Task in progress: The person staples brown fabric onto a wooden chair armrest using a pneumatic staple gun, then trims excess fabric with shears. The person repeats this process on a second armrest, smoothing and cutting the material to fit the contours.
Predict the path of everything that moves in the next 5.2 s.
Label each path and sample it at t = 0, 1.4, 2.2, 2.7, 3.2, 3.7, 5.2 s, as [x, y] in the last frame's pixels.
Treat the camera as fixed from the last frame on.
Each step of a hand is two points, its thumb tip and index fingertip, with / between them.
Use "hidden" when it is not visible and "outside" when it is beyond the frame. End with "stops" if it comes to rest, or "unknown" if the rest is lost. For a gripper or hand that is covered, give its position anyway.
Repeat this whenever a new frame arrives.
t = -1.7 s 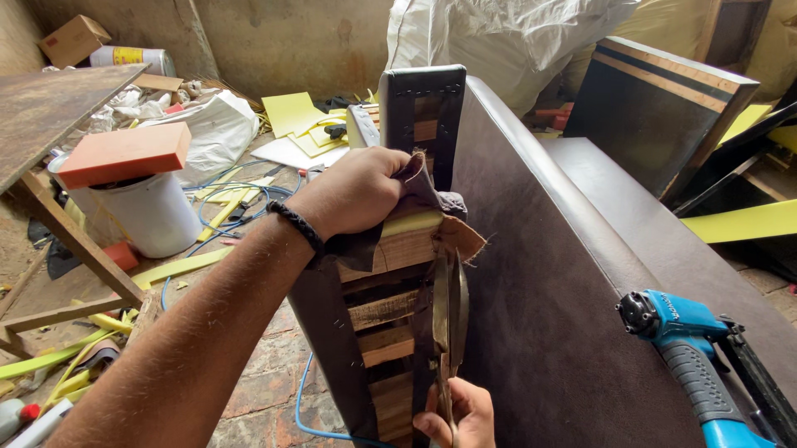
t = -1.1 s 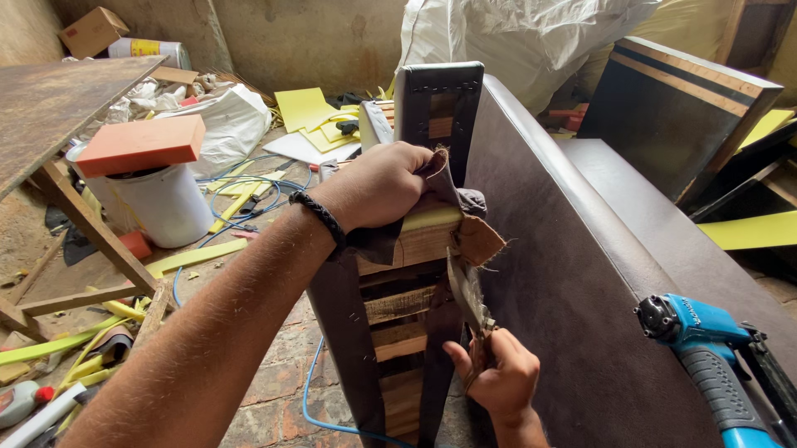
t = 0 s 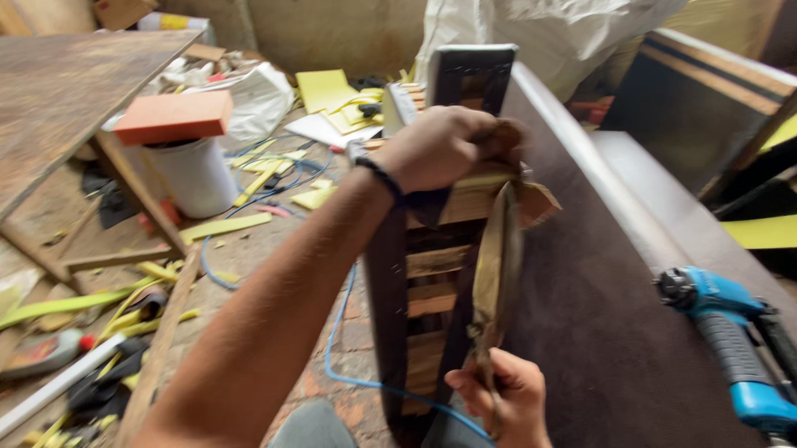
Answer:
large metal shears: [491, 305] outside stops
blue pneumatic staple gun: [729, 333] [729, 333] [729, 333] [729, 333] [729, 333] [729, 333] [482, 430]
brown leather armrest cover: [492, 162] [394, 308] [439, 328] [426, 330] [423, 347] [403, 334] [379, 330]
left hand: [484, 151]/[505, 135] [288, 382]/[296, 374] [440, 286]/[441, 279] [445, 325]/[455, 283] [450, 349]/[454, 274] [434, 359]/[447, 280] [424, 348]/[446, 279]
right hand: [451, 378]/[465, 383] [481, 432]/outside [451, 364]/[442, 393] [446, 386]/[416, 377] [422, 397]/[406, 394] [575, 440]/[577, 427] outside

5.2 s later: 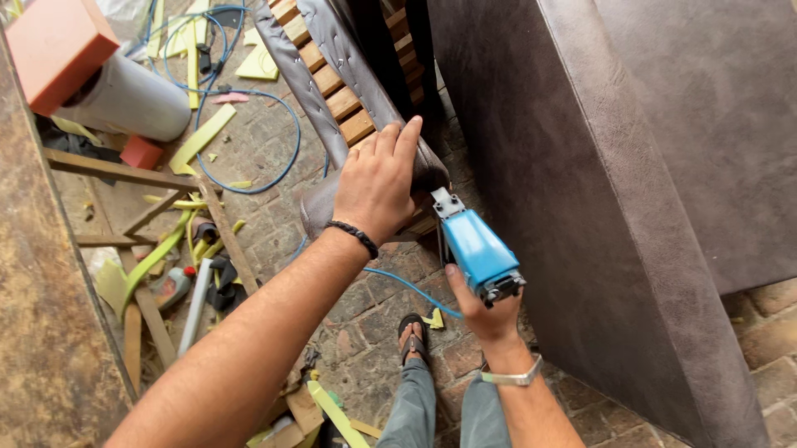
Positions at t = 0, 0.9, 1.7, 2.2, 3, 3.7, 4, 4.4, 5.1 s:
blue pneumatic staple gun: [476, 249] [502, 290] [489, 290] [426, 279] [401, 257] [466, 257] [455, 231] [442, 233] [725, 157]
brown leather armrest cover: [380, 199] [399, 177] [395, 176] [417, 166] [413, 165] [394, 165] [396, 175] [399, 169] [442, 132]
left hand: [419, 181]/[415, 117] [397, 231]/[406, 232] [391, 228]/[399, 228] [403, 221]/[411, 229] [390, 223]/[398, 225] [434, 195]/[432, 193] [424, 202]/[423, 206] [417, 202]/[414, 197] [457, 139]/[448, 100]
right hand: [454, 270]/[460, 258] [482, 311]/[491, 286] [474, 314]/[481, 292] [425, 297]/[434, 283] [408, 270]/[416, 272] [456, 273]/[463, 274] [450, 257]/[457, 252] [436, 255]/[445, 258] [656, 202]/[694, 159]

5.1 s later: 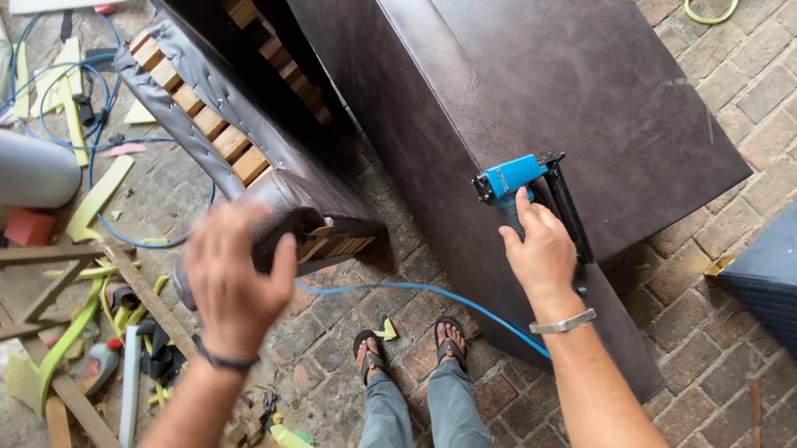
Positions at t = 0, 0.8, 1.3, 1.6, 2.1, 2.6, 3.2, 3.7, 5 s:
blue pneumatic staple gun: [523, 199] [522, 194] [522, 194] [522, 194] [522, 194] [522, 194] [522, 194] [522, 194] [372, 291]
brown leather armrest cover: [268, 236] [286, 226] [303, 223] [308, 219] [312, 227] [301, 230] [294, 220] [287, 234] [306, 241]
left hand: [288, 235]/[263, 208] [314, 232]/[311, 191] [319, 224]/[314, 206] [313, 220]/[321, 186] [320, 228]/[324, 223] [309, 229]/[314, 229] [299, 150]/[290, 160] [318, 239]/[276, 181] [321, 238]/[326, 175]
right hand: [504, 230]/[521, 189] [337, 254]/[334, 248] [335, 231]/[340, 226] [332, 231]/[338, 233] [331, 233]/[339, 227] [325, 255]/[335, 262] [318, 254]/[322, 255] [288, 268]/[304, 268] [354, 279]/[355, 282]

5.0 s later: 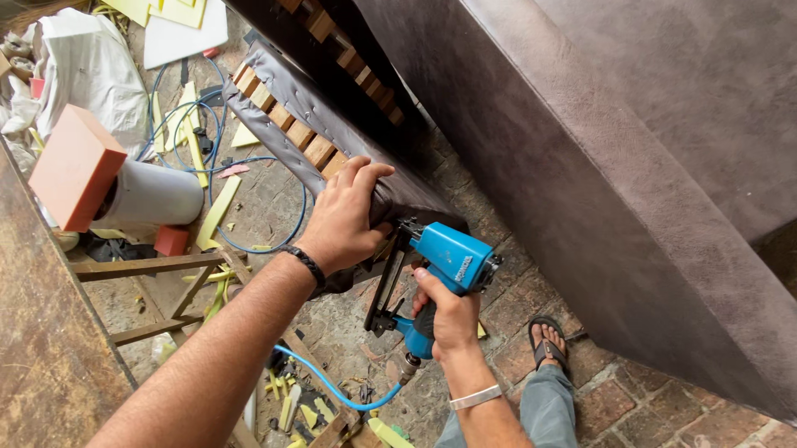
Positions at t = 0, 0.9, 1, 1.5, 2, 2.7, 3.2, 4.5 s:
blue pneumatic staple gun: [432, 276] [440, 272] [452, 271] [427, 264] [422, 271] [413, 277] [435, 334] outside
brown leather armrest cover: [367, 230] [370, 226] [373, 228] [372, 222] [368, 227] [363, 227] [308, 238] hidden
left hand: [384, 228]/[384, 165] [377, 228]/[390, 161] [380, 229]/[390, 163] [381, 224]/[387, 163] [375, 226]/[385, 167] [371, 232]/[383, 172] [355, 252]/[322, 201] outside
right hand: [417, 269]/[419, 272] [422, 269]/[421, 269] [434, 268]/[430, 266] [416, 259]/[408, 259] [425, 259]/[407, 263] [426, 258]/[413, 267] [452, 300]/[432, 308] outside

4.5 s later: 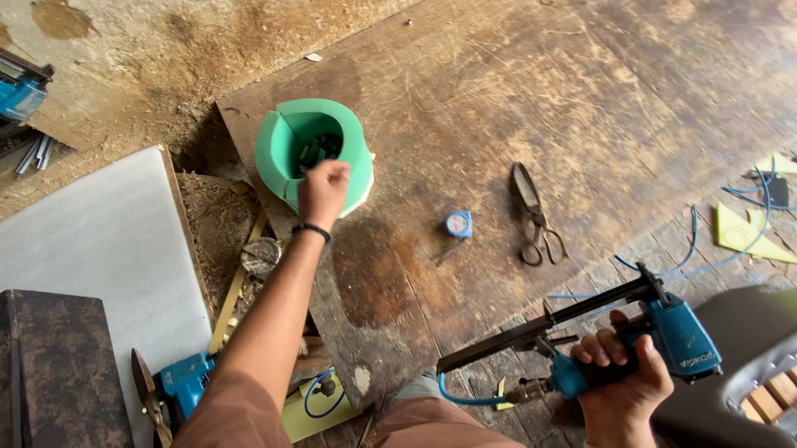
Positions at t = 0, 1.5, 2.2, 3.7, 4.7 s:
blue pneumatic staple gun: [623, 342] [535, 306] [609, 349] outside outside
strip of staples: hidden [409, 169] [582, 305] hidden hidden
left hand: [346, 173]/[347, 167] [417, 155]/[413, 146] [585, 306]/[588, 301] outside outside
right hand: [650, 343]/[613, 322] [558, 293]/[533, 282] [632, 355]/[601, 327] outside outside

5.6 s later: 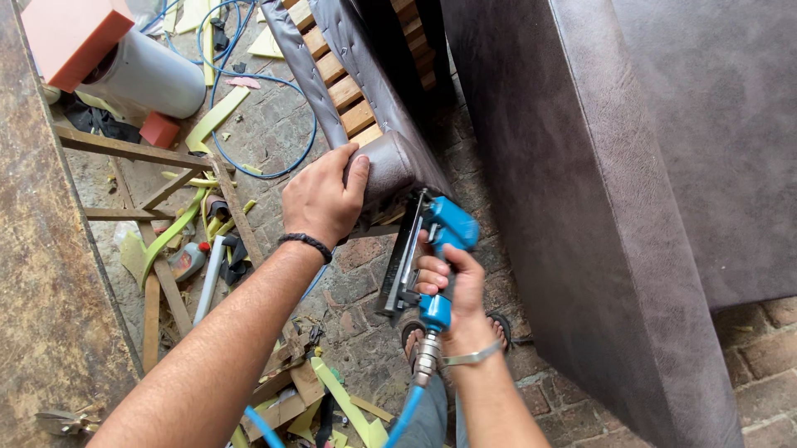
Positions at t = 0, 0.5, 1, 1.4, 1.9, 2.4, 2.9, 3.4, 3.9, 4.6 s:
blue pneumatic staple gun: [430, 255] [423, 242] [418, 242] [425, 264] [417, 299] [379, 290] [375, 290] [372, 291] [449, 340] [171, 419]
brown leather armrest cover: [371, 174] [364, 184] [365, 182] [367, 179] [351, 185] [351, 187] [354, 184] [346, 187] [340, 178] [340, 178]
left hand: [362, 159]/[354, 149] [356, 164]/[346, 154] [360, 164]/[351, 157] [360, 162]/[358, 136] [346, 220]/[302, 193] [344, 219]/[293, 193] [345, 226]/[296, 191] [346, 232]/[293, 194] [348, 270]/[302, 210] [246, 447]/[222, 418]
right hand: [448, 246]/[425, 237] [426, 268]/[429, 239] [413, 268]/[418, 254] [410, 289]/[417, 283] [397, 318]/[404, 313] [398, 289]/[369, 267] [406, 271]/[391, 296] [403, 269]/[373, 279] [458, 335]/[433, 309] outside/[170, 421]

